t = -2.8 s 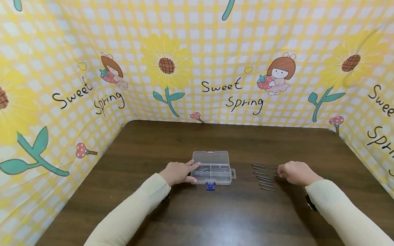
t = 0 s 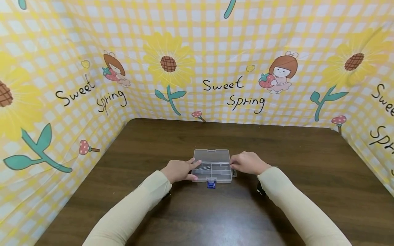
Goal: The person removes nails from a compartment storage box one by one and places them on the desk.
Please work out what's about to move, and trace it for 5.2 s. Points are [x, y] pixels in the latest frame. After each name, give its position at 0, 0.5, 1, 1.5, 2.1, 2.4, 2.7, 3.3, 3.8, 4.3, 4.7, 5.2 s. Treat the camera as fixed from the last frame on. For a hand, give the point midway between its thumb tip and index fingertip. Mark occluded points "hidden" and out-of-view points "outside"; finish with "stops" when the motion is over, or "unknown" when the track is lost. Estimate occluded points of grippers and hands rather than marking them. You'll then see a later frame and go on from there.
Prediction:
long steel nail: hidden hidden hidden hidden hidden hidden hidden hidden hidden [216, 164] [227, 163] [236, 163]
right hand: [224, 165] [214, 166] [202, 166] [201, 166] [203, 167] [203, 166] [202, 167] [202, 163] [205, 163] [217, 165] [231, 160] [238, 162]

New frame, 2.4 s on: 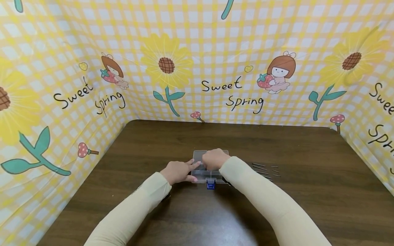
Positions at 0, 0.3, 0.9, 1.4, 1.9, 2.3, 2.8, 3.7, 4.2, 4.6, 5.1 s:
long steel nail: hidden hidden hidden hidden [215, 165] [227, 163] [236, 163] [251, 165] [261, 166] [271, 167] [282, 169]
right hand: [202, 167] [202, 167] [201, 164] [205, 164] [216, 166] [231, 160] [237, 163] [251, 166] [260, 167] [270, 169] [283, 172]

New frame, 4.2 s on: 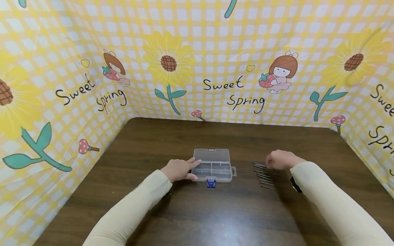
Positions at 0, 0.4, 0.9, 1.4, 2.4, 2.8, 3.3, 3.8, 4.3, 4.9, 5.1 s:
long steel nail: [262, 165] [271, 166] [283, 168] [286, 168] [287, 168] [287, 168] hidden hidden hidden [290, 169] [290, 169]
right hand: [261, 167] [270, 169] [283, 172] [286, 171] [286, 170] [282, 168] [271, 166] [258, 166] [239, 163] [221, 164] [215, 165]

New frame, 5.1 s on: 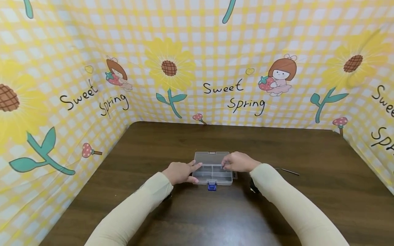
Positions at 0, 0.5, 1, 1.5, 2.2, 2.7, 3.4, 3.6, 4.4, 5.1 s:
long steel nail: hidden hidden hidden hidden hidden hidden [214, 166] [220, 165] [247, 165] [271, 167]
right hand: [216, 168] [202, 166] [197, 169] [198, 171] [200, 171] [201, 169] [214, 166] [221, 165] [245, 166] unknown

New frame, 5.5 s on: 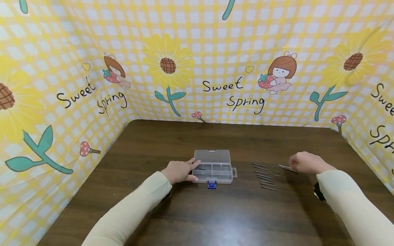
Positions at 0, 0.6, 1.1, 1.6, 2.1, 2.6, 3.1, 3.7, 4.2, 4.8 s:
long steel nail: [284, 166] [292, 171] [289, 172] [287, 172] [287, 172] [290, 174] stops
right hand: [283, 168] [291, 173] [287, 174] [285, 174] [285, 174] [273, 169] [263, 164] [250, 163] [239, 162] [231, 162]

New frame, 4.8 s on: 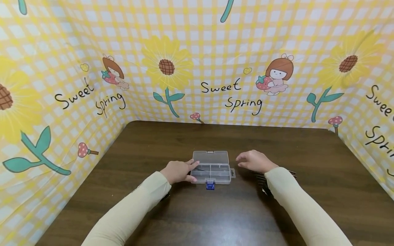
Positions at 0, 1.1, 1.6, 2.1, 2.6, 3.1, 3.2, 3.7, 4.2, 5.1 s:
right hand: [229, 162] [198, 166] [196, 170] [197, 170] [198, 169] [198, 170] [199, 170] [198, 169] [198, 168] [215, 165]

